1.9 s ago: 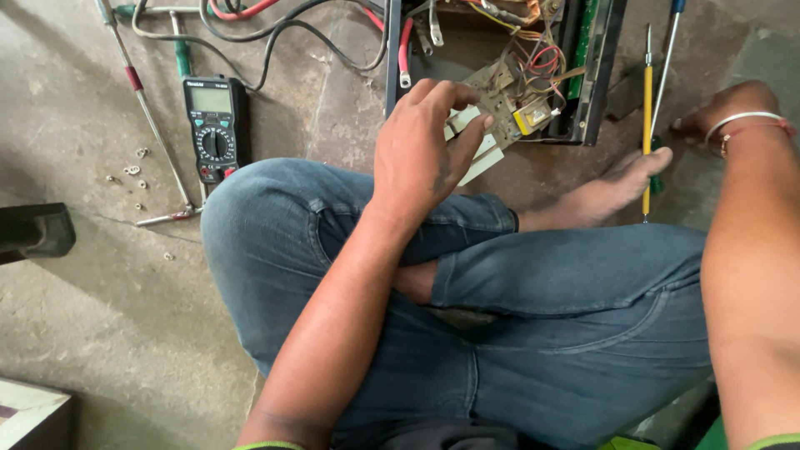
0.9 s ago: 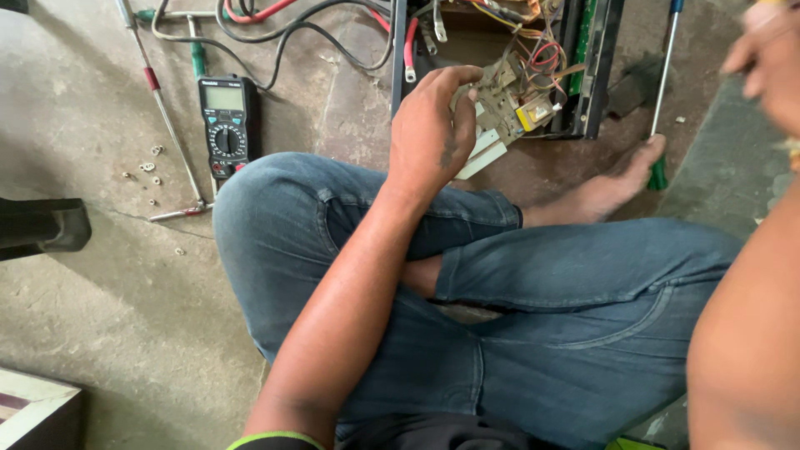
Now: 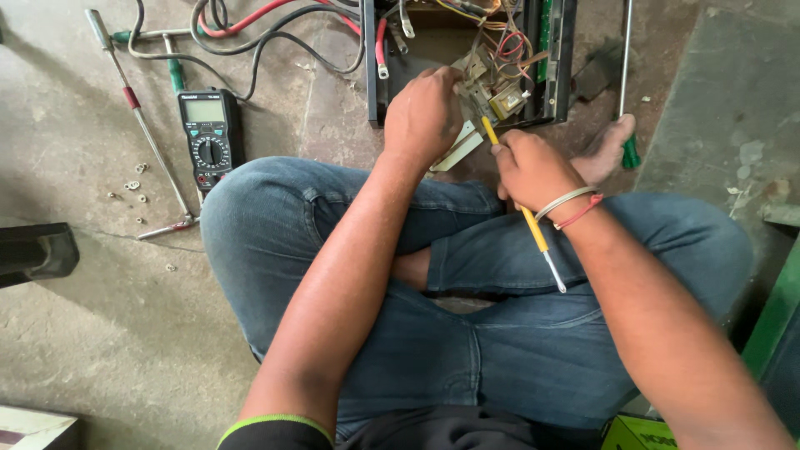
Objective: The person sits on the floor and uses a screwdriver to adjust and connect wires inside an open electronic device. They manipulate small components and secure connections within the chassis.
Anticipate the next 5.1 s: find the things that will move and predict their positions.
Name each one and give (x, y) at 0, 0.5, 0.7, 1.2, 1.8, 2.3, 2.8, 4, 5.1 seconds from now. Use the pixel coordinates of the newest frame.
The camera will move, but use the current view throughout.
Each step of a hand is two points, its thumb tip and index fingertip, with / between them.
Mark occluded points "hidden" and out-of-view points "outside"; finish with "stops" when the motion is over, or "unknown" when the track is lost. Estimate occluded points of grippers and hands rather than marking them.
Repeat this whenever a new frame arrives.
yellow screwdriver: (519, 198) (515, 182) (515, 177) (515, 176) (537, 62) (525, 29) (526, 27) (503, 23) (499, 26)
left hand: (451, 91)/(458, 76) (453, 90)/(455, 79) (454, 91)/(456, 76) (473, 121)/(488, 99) (477, 85)/(485, 68) (487, 74)/(482, 66) (482, 77)/(478, 67) stops
right hand: (496, 147)/(502, 163) (490, 141)/(500, 135) (488, 138)/(495, 141) (486, 135)/(491, 151) (502, 73)/(502, 60) (514, 21)/(510, 39) (510, 29)/(511, 39) (499, 3)/(496, 21) (500, 16)/(489, 29)

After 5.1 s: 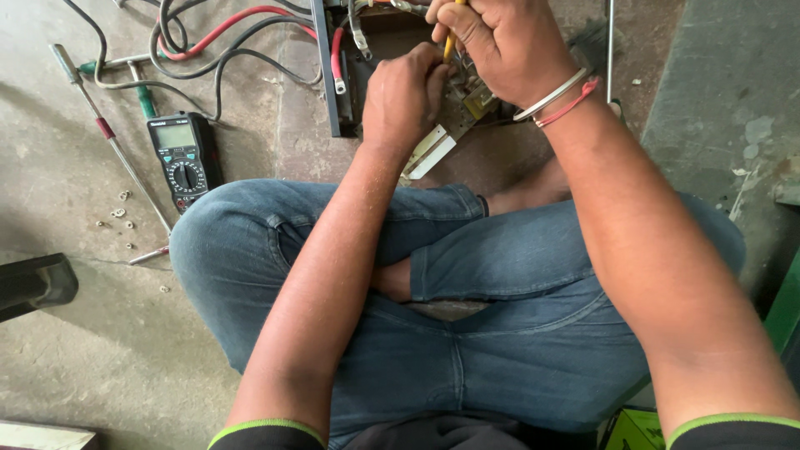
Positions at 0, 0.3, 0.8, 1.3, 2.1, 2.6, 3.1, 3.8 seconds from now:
yellow screwdriver: (456, 13) (454, 9) (491, 11) (482, 16) (469, 22) (472, 19) (491, 18) (491, 23)
left hand: (447, 65)/(440, 63) (449, 63)/(437, 64) (427, 73)/(446, 53) (425, 79)/(445, 59) (451, 67)/(444, 66) (452, 65)/(445, 60) (466, 59)/(447, 61) (465, 64)/(440, 62)
right hand: (446, 8)/(440, 22) (444, 11)/(438, 24) outside/(487, 8) unknown

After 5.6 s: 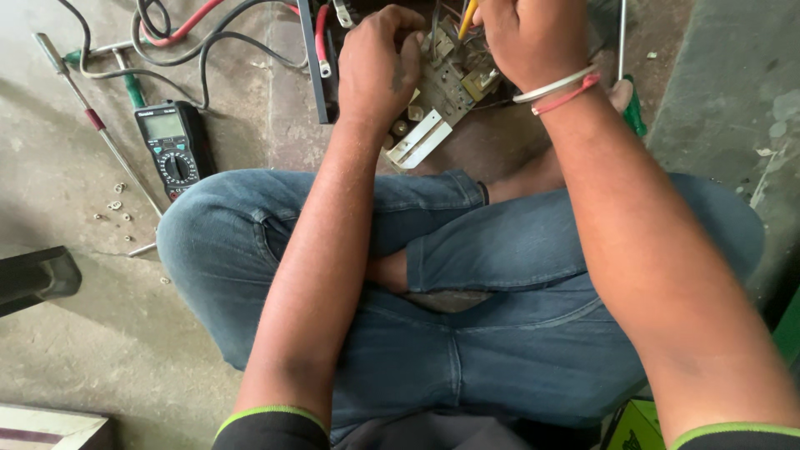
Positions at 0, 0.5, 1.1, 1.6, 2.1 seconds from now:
yellow screwdriver: (472, 8) (553, 94) (513, 99) (508, 97) (535, 79)
left hand: (417, 36)/(414, 25) (423, 110)/(394, 63) (403, 70)/(402, 51) (408, 71)/(409, 56) (409, 59)/(406, 52)
right hand: outside/(481, 5) (521, 88)/(518, 75) (482, 90)/(486, 82) (481, 91)/(484, 73) (509, 77)/(508, 67)

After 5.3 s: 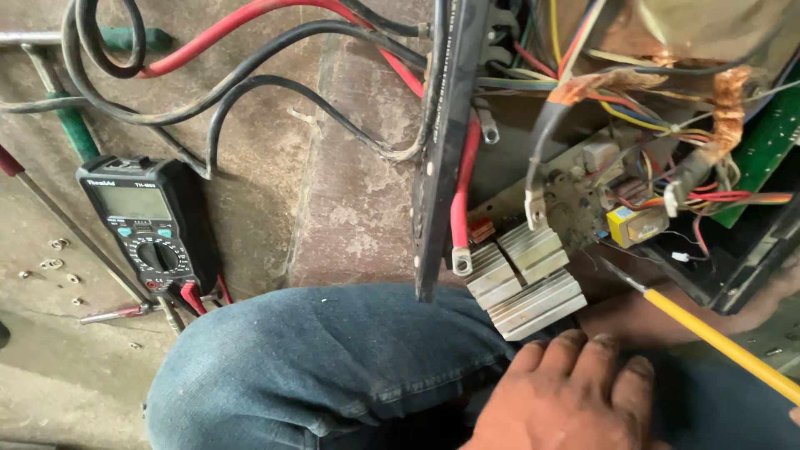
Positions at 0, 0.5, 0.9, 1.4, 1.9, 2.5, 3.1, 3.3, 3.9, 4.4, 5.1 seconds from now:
yellow screwdriver: (738, 355) (730, 364) (702, 382) (713, 359) (773, 370) (790, 384) (776, 395) (776, 406) (773, 409) (777, 416) (783, 416)
circuit board with heat sinks: (560, 219) (560, 219) (557, 217) (556, 213) (536, 193) (549, 204) (543, 215) (549, 221) (545, 222) (558, 234) (568, 234)
left hand: (646, 427)/(627, 363) (617, 400)/(585, 370) (573, 337)/(546, 234) (591, 315)/(575, 230) (662, 283)/(701, 223) (607, 203)/(601, 202) (597, 196)/(593, 208) (613, 198)/(608, 208) (607, 198)/(603, 206) (657, 228)/(661, 216) (636, 241)/(674, 205)
right hand: (744, 422)/(746, 374) (741, 435)/(738, 386) (731, 436)/(722, 389) (736, 425)/(746, 379) (744, 412)/(774, 370) (783, 447)/outside outside outside outside outside outside

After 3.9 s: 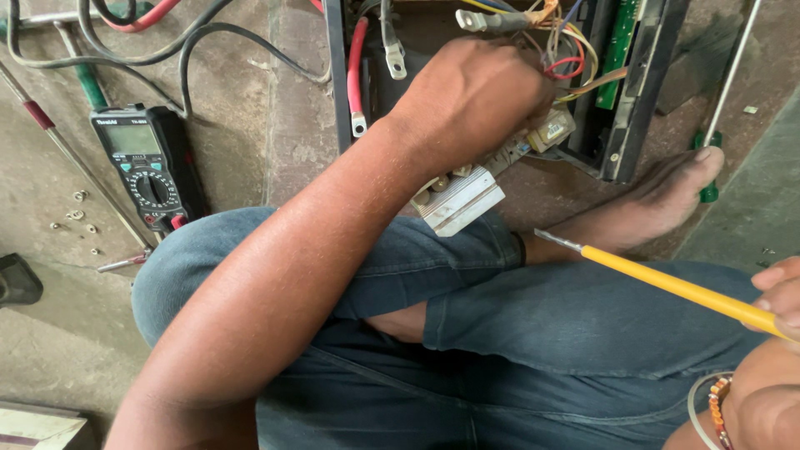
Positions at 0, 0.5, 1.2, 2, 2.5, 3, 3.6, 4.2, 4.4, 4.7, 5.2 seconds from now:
yellow screwdriver: (709, 297) (711, 302) (717, 302) (713, 306) (781, 294) (774, 237) (765, 212) (580, 249) (579, 233) (560, 264) (547, 247)
circuit board with heat sinks: (490, 148) (491, 147) (497, 144) (490, 143) (490, 135) (498, 122) (479, 98) (485, 90) (487, 85) (488, 78) (489, 74)
left hand: (521, 101)/(522, 111) (548, 108)/(550, 97) (532, 124)/(549, 77) (507, 120)/(529, 90) (508, 137)/(533, 99) (499, 123)/(470, 86) (471, 217)/(400, 83) (469, 197)/(434, 73) (467, 193)/(434, 71) (471, 195)/(433, 69) (473, 194)/(432, 67)
right hand: (747, 346)/(746, 310) (762, 343)/(748, 309) (785, 346)/(754, 314) outside/(762, 326) outside/(760, 273) (761, 212)/(711, 209) (704, 194)/(689, 188) (598, 252)/(562, 218) (574, 246)/(559, 216) (560, 277)/(555, 224) (541, 245)/(550, 195)

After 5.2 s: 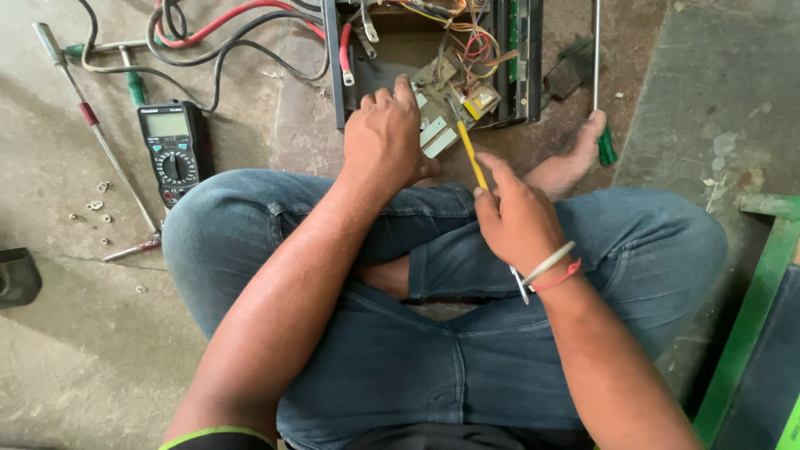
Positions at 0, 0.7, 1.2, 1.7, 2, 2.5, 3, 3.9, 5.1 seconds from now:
yellow screwdriver: (485, 194) (488, 178) (472, 184) (473, 184) (468, 186) (466, 188) (467, 188) (468, 186) (467, 181)
left hand: (430, 172)/(396, 77) (423, 169)/(395, 79) (427, 172)/(392, 79) (428, 170)/(394, 78) (429, 172)/(393, 78) (425, 168)/(394, 83) (426, 167)/(396, 93) (430, 170)/(395, 89) (428, 163)/(394, 97)
right hand: (480, 190)/(481, 155) (478, 185)/(478, 147) (466, 184)/(465, 148) (466, 183)/(464, 149) (461, 185)/(458, 151) (458, 186)/(453, 150) (461, 182)/(457, 150) (460, 183)/(456, 148) (466, 175)/(457, 146)

